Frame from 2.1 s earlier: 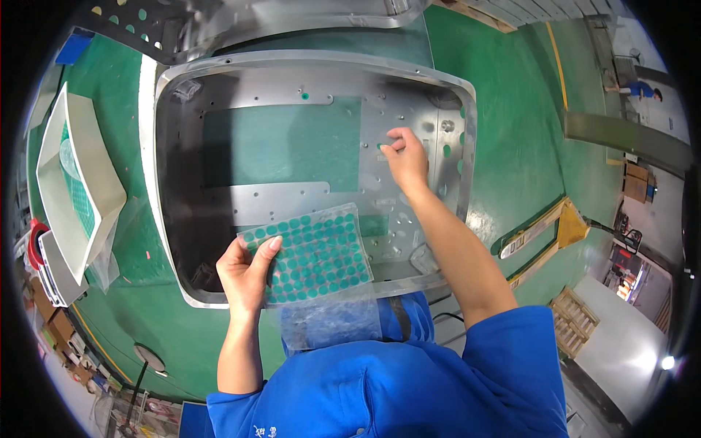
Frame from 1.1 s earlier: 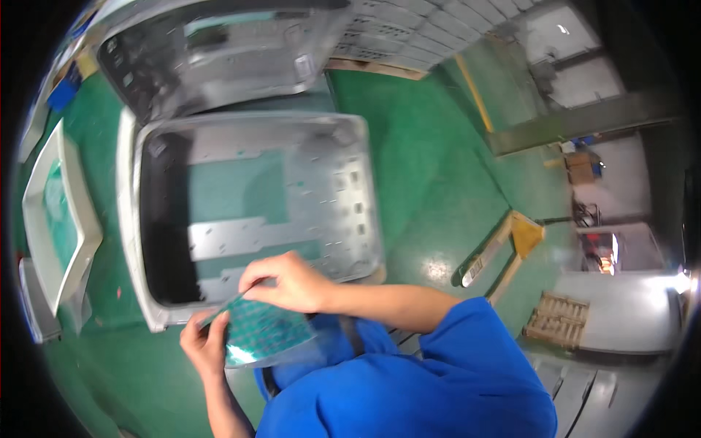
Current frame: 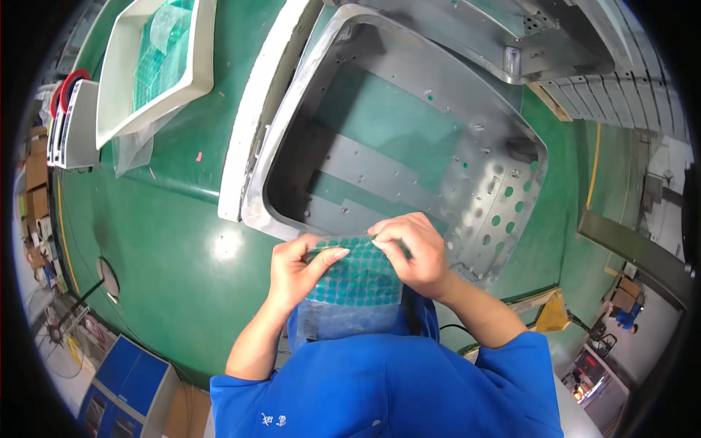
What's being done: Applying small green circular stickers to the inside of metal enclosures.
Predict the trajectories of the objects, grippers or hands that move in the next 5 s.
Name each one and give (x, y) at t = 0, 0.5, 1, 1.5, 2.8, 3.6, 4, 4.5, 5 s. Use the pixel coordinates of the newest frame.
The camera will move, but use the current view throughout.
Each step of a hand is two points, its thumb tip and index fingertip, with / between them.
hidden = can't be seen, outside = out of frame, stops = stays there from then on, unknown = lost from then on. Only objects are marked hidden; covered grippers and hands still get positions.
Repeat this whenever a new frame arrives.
clear sheet of green dot stickers: (353, 274) (354, 272) (358, 272) (367, 274) (377, 265) (377, 265) (366, 278) (380, 298) (381, 297)
small green round sticker: hidden hidden hidden (383, 245) (394, 172) stops
small green round sticker: hidden hidden hidden hidden hidden hidden hidden (384, 261) (398, 196)
left hand: (340, 253)/(331, 253) (337, 248)/(329, 249) (351, 251)/(340, 258) (349, 253)/(342, 253) (350, 247)/(343, 246) (349, 246)/(342, 245) (340, 259)/(336, 255) (356, 269)/(354, 264) (355, 268)/(350, 268)
right hand: (384, 241)/(382, 237) (381, 241)/(377, 234) (394, 255)/(392, 249) (397, 250)/(393, 243) (400, 173)/(400, 172) (398, 172)/(404, 166) (391, 265)/(388, 253) (398, 267)/(396, 259) (404, 197)/(404, 194)

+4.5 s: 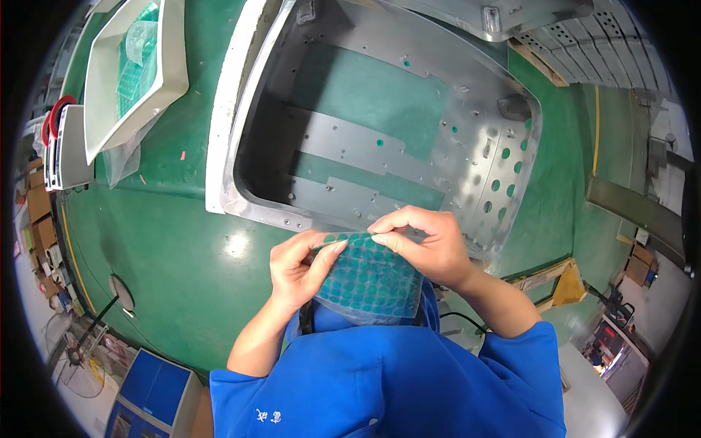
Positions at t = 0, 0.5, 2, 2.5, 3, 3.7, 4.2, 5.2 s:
clear sheet of green dot stickers: (368, 276) (373, 276) hidden (365, 263) (352, 279) (333, 287) (338, 291) (344, 288)
small green round sticker: (368, 234) (386, 169) (383, 165) stops
small green round sticker: hidden hidden hidden hidden (335, 238) (333, 187) (328, 186) (327, 186)
right hand: (384, 240)/(381, 231) (393, 169)/(393, 166) (389, 166)/(390, 162) (385, 155)/(391, 142) (351, 239)/(348, 232) (342, 187)/(342, 185) (340, 187)/(340, 186) (337, 189)/(337, 182)

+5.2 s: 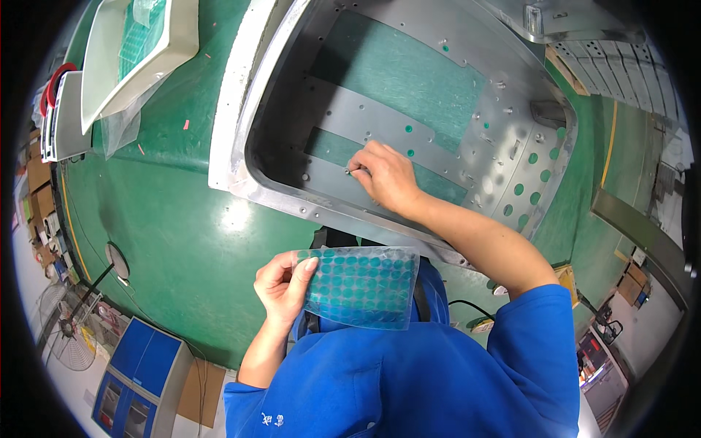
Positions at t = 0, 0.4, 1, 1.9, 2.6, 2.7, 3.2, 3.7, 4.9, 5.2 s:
clear sheet of green dot stickers: (359, 286) (351, 273) (348, 247) (368, 207) (368, 201) (368, 200) (368, 201) (367, 203) (231, 241) (276, 285)
left hand: (311, 262)/(306, 256) (296, 254)/(292, 250) (303, 207)/(298, 202) (329, 174)/(320, 174) (334, 185)/(324, 177) (334, 185)/(324, 177) (332, 184)/(324, 177) (331, 181)/(321, 176) (179, 234)/(179, 229) (228, 282)/(229, 282)
right hand: (357, 173)/(358, 165) (364, 159)/(367, 149) (339, 204)/(331, 192) (347, 45)/(346, 42) (326, 44)/(331, 40) (325, 44)/(331, 40) (327, 41)/(332, 38) (331, 43)/(332, 41) (400, 241)/(406, 210) (403, 225)/(412, 220)

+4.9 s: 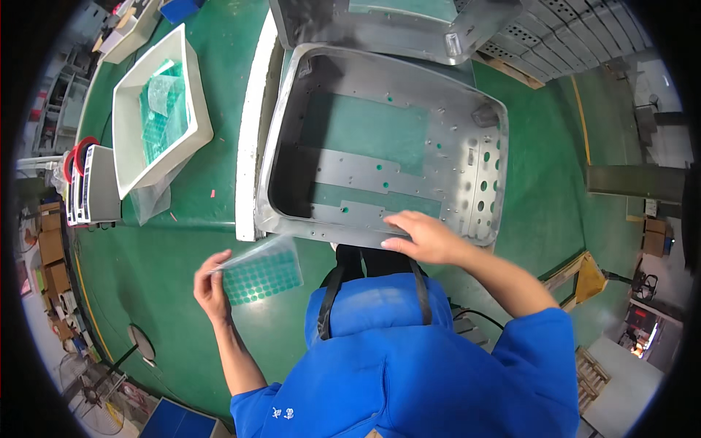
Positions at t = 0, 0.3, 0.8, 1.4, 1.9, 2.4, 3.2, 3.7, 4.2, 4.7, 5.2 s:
clear sheet of green dot stickers: (261, 272) (301, 304) (286, 273) (250, 284) (195, 273) (295, 134) (328, 118) (405, 163) (396, 164) (391, 165) (387, 165)
gray metal enclosure: (381, 151) (381, 151) (384, 149) (384, 149) (378, 178) (405, 69) (394, 152) (386, 148) stops
small green round sticker: hidden hidden hidden hidden hidden hidden hidden hidden (372, 120) (360, 74) (357, 76)
left hand: (218, 268)/(218, 265) (260, 305)/(261, 307) (245, 277)/(248, 273) (212, 282)/(212, 280) (156, 236)/(166, 238) (220, 107)/(221, 110) (264, 109)/(269, 110) (369, 137)/(368, 138) (367, 138)/(367, 135) (349, 137)/(350, 142) (346, 141)/(347, 145)
right hand: (388, 244)/(389, 223) (388, 233)/(396, 230) (385, 203)/(385, 185) (242, 160)/(246, 143) (338, 221)/(392, 236) (557, 110)/(533, 100) (511, 126)/(501, 134) (404, 143)/(396, 128) (386, 129)/(385, 121) (368, 77)/(369, 75) (365, 75)/(364, 77)

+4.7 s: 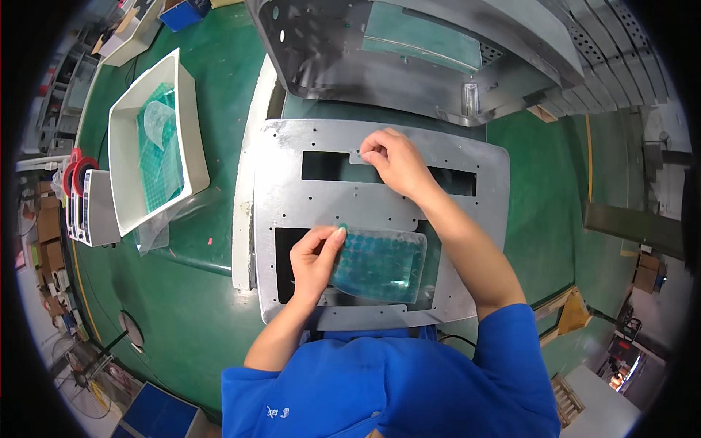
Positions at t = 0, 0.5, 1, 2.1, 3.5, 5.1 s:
clear sheet of green dot stickers: (378, 265) (374, 265) (375, 265) (384, 303) (386, 290) (347, 274)
small green round sticker: hidden hidden hidden (369, 262) hidden (403, 198)
left hand: (341, 233)/(342, 235) (338, 235)/(339, 236) (337, 236)/(338, 238) (368, 271)/(368, 270) (358, 262)/(357, 262) (327, 262)/(320, 264)
right hand: (370, 155)/(370, 152) (366, 149)/(366, 150) (365, 148)/(368, 145) (384, 267)/(385, 261) (411, 187)/(416, 182) (401, 222)/(402, 221)

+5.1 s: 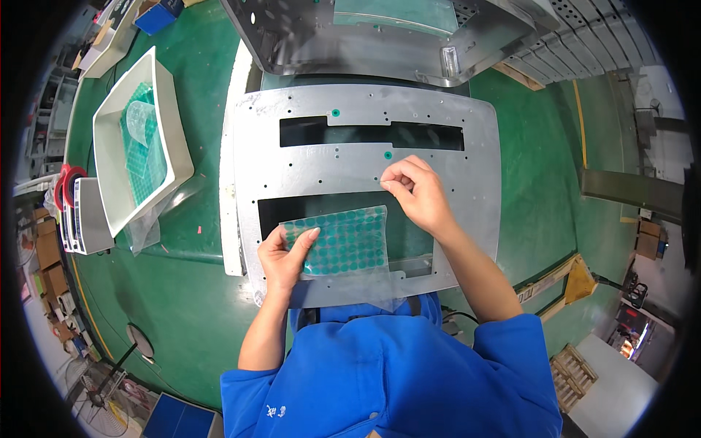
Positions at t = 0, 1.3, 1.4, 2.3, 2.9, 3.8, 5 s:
clear sheet of green dot stickers: (337, 242) (337, 254) (335, 261) (353, 335) (353, 320) (350, 309) (384, 286)
small green round sticker: (381, 182) (371, 174) (382, 168) (375, 168) (374, 170) (375, 177) (375, 177)
left hand: (315, 231)/(308, 234) (307, 249)/(299, 248) (303, 258)/(295, 258) (319, 336)/(309, 335) (321, 322)/(310, 314) (313, 310)/(303, 307) (361, 275)/(354, 271)
right hand: (388, 182)/(389, 181) (379, 171)/(388, 162) (383, 174)/(390, 167) (383, 169)/(383, 168) (382, 171)/(382, 171) (392, 253)/(386, 242) (452, 222)/(452, 219)

